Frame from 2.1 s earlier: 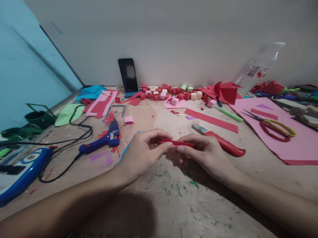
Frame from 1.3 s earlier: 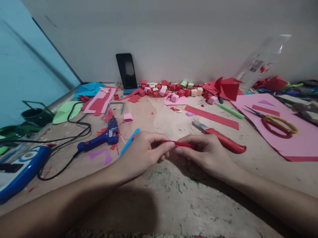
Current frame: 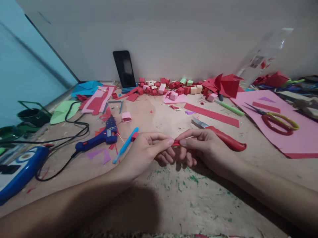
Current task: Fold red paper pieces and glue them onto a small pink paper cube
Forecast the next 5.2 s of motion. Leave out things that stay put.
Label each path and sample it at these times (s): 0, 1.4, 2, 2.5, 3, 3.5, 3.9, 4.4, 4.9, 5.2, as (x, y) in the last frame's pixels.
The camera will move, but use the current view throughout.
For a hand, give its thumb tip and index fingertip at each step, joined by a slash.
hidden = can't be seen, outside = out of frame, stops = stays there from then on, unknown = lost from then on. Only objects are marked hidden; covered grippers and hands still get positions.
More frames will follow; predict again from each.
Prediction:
folded red paper strip: (176, 143) (176, 144) (175, 145) (174, 145) (174, 144) (174, 142) (175, 143) (176, 145) (172, 140) (175, 132)
left hand: (176, 142)/(175, 150) (175, 144)/(173, 146) (175, 144)/(173, 148) (173, 143)/(171, 145) (174, 144)/(174, 148) (171, 140)/(173, 142) (172, 143)/(174, 139) (173, 148)/(175, 139) (167, 138)/(165, 130) (169, 134)/(165, 124)
right hand: (177, 143)/(177, 144) (176, 145)/(177, 145) (176, 144)/(176, 146) (175, 140)/(176, 148) (174, 142)/(174, 147) (176, 142)/(177, 144) (173, 144)/(175, 147) (169, 148)/(171, 157) (177, 141)/(182, 152) (185, 130)/(181, 132)

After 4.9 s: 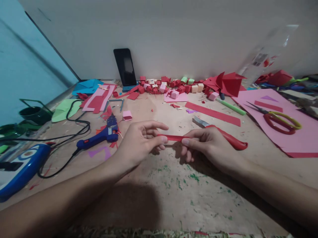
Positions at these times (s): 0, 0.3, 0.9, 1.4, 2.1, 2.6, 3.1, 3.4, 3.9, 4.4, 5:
folded red paper strip: (173, 138) (177, 130) (178, 140) (178, 139) (179, 145) (177, 144) (179, 147) (180, 149) (179, 147) (179, 149) (179, 146)
left hand: (168, 137)/(166, 129) (170, 132)/(167, 123) (174, 143)/(175, 143) (172, 142)/(171, 142) (177, 146)/(178, 149) (174, 144)/(176, 145) (176, 145)/(177, 145) (175, 144)/(179, 147) (174, 143)/(178, 146) (175, 146)/(177, 153) (173, 140)/(171, 147)
right hand: (179, 139)/(183, 151) (187, 128)/(183, 131) (178, 138)/(180, 141) (177, 141)/(178, 146) (177, 148)/(176, 153) (175, 145)/(183, 162) (174, 152)/(181, 165) (174, 155)/(177, 164) (174, 153)/(179, 166) (172, 158)/(176, 166) (173, 159)/(172, 164)

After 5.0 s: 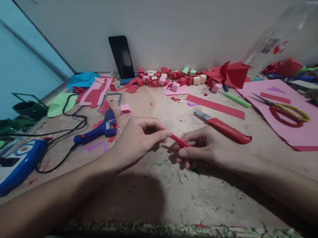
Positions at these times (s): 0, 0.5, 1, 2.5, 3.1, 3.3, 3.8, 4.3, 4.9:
left hand: (173, 133)/(170, 141) (171, 132)/(169, 139) (171, 133)/(170, 143) (172, 139)/(175, 143) (171, 141)/(175, 142) (172, 138)/(175, 144) (174, 141)/(180, 141) (170, 137)/(173, 143) (173, 140)/(171, 145)
right hand: (173, 153)/(172, 159) (174, 151)/(174, 161) (175, 147)/(176, 160) (176, 143)/(173, 148) (173, 145)/(177, 148) (177, 143)/(174, 148) (178, 145)/(172, 150) (182, 144)/(179, 151) (183, 144)/(182, 154)

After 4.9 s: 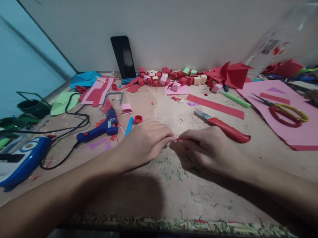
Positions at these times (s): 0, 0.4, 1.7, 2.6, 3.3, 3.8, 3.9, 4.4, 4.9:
left hand: (174, 138)/(172, 143) (166, 129)/(164, 139) (176, 141)/(179, 146) (174, 139)/(179, 142) (174, 139)/(178, 142) (176, 141)/(180, 143) (175, 141)/(182, 142) (177, 145)/(180, 145) (176, 145)/(179, 147)
right hand: (183, 143)/(182, 152) (190, 138)/(187, 146) (179, 142)/(178, 154) (179, 142)/(172, 146) (181, 141)/(177, 148) (184, 140)/(179, 143) (185, 139)/(179, 143) (183, 141)/(180, 146) (182, 144)/(177, 151)

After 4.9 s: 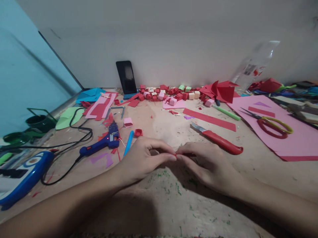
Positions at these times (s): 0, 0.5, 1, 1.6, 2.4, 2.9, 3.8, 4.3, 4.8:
left hand: (174, 157)/(177, 160) (172, 155)/(173, 159) (173, 152)/(173, 156) (174, 155)/(178, 156) (175, 157)/(178, 158) (176, 159)/(180, 162) (177, 164)/(179, 166) (176, 161)/(175, 163) (175, 156)/(178, 161)
right hand: (179, 156)/(176, 164) (178, 156)/(174, 166) (180, 155)/(175, 161) (181, 156)/(177, 162) (183, 158)/(178, 161) (184, 156)/(182, 162) (182, 159)/(180, 165) (183, 161)/(176, 165) (183, 161)/(179, 167)

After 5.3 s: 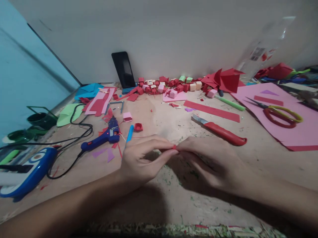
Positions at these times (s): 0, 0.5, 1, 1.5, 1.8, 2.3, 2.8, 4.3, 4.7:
folded red paper strip: (175, 147) (176, 147) (178, 152) (179, 154) (179, 157) (176, 152) (177, 154) (178, 149) (178, 150)
left hand: (175, 151)/(176, 153) (175, 150)/(176, 154) (177, 154)/(177, 159) (178, 158)/(178, 162) (181, 162)/(181, 156) (178, 158)/(178, 156) (178, 160)/(177, 159) (178, 153)/(180, 156) (179, 154)/(180, 152)
right hand: (183, 156)/(180, 164) (181, 152)/(180, 160) (185, 152)/(179, 157) (185, 154)/(179, 159) (184, 152)/(179, 160) (182, 152)/(175, 159) (184, 155)/(179, 162) (183, 151)/(181, 160) (179, 150)/(182, 160)

